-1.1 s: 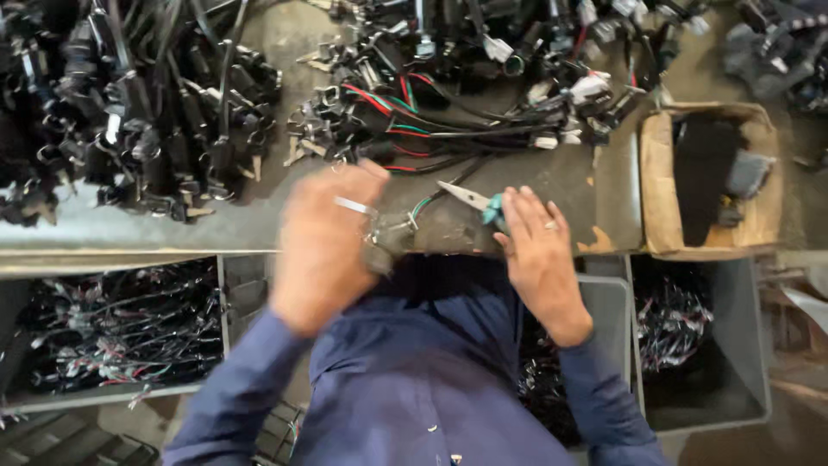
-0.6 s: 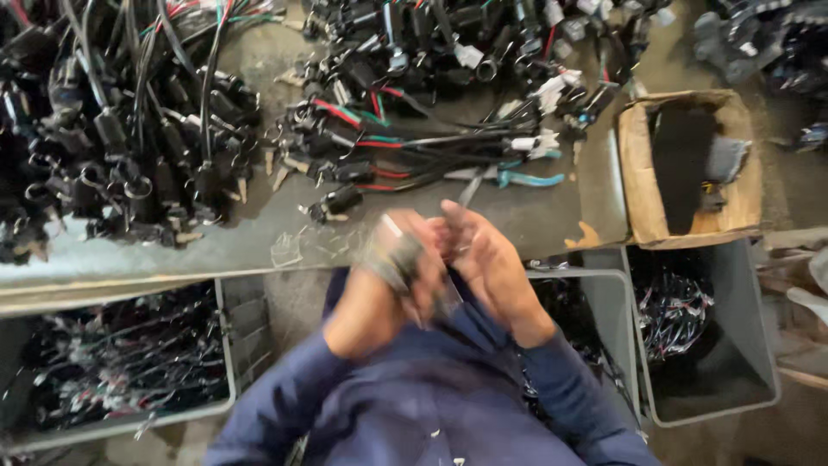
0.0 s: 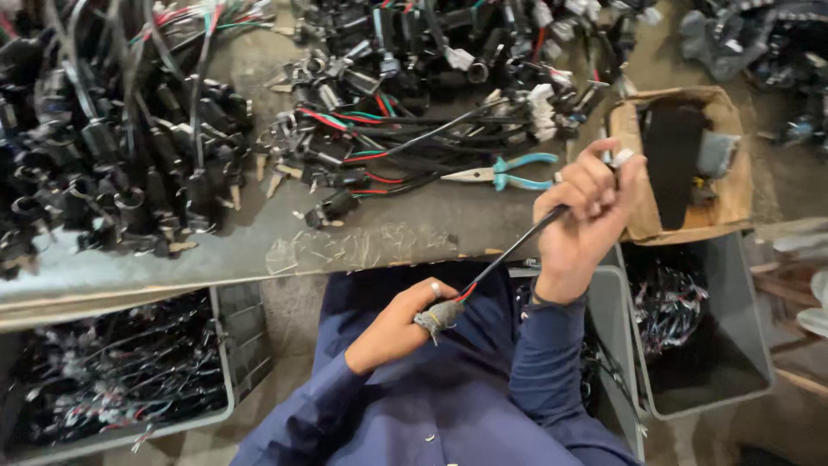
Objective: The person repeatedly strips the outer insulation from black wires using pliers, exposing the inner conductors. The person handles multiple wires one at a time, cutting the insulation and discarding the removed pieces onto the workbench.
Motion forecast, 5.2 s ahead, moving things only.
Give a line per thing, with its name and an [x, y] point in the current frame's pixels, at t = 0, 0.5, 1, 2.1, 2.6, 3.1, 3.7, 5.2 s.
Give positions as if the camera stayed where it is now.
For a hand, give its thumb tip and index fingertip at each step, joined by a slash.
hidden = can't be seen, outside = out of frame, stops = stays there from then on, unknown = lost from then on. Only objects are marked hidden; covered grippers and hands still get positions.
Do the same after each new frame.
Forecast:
teal-handled needle-nose pliers: [499, 173] [499, 173] [499, 173] [499, 173] [499, 173] [499, 173] [499, 173] [465, 293]
ignition switch with black cable: [498, 261] [510, 289] [499, 252] [504, 270] [477, 230] [493, 269] [459, 223] [438, 236]
left hand: [456, 311]/[459, 301] [457, 330]/[467, 309] [448, 300]/[454, 295] [436, 316]/[445, 271] [426, 275]/[430, 256] [468, 314]/[466, 284] [427, 265]/[427, 250] [432, 296]/[426, 283]
right hand: [637, 166]/[611, 161] [695, 193]/[649, 220] [498, 276]/[473, 262] [451, 285]/[458, 279] [444, 308]/[438, 275] [467, 319]/[460, 309] [462, 259]/[478, 231] [487, 305]/[472, 279]

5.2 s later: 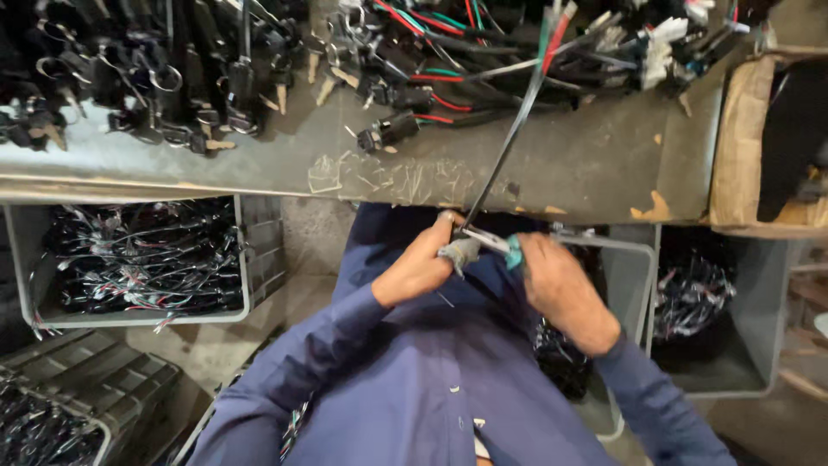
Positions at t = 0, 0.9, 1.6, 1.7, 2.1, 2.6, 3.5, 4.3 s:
teal-handled needle-nose pliers: [510, 249] [486, 260] [482, 261] [478, 264] [497, 273] [495, 258] [538, 144] [567, 120]
ignition switch with black cable: [492, 181] [499, 198] [504, 203] [506, 203] [523, 225] [498, 188] hidden hidden
ignition switch with black cable: hidden hidden hidden hidden hidden hidden [440, 9] [543, 177]
left hand: [473, 245]/[468, 231] [433, 251]/[438, 213] [433, 250]/[439, 209] [435, 245]/[439, 210] [475, 285]/[490, 252] [447, 266]/[452, 205] [387, 6]/outside [498, 246]/[502, 231]
right hand: [526, 264]/[517, 235] [491, 278]/[490, 261] [478, 281]/[476, 250] [478, 283]/[476, 250] [477, 277]/[480, 254] [490, 274]/[494, 250] [547, 178]/[552, 136] [668, 46]/[628, 42]

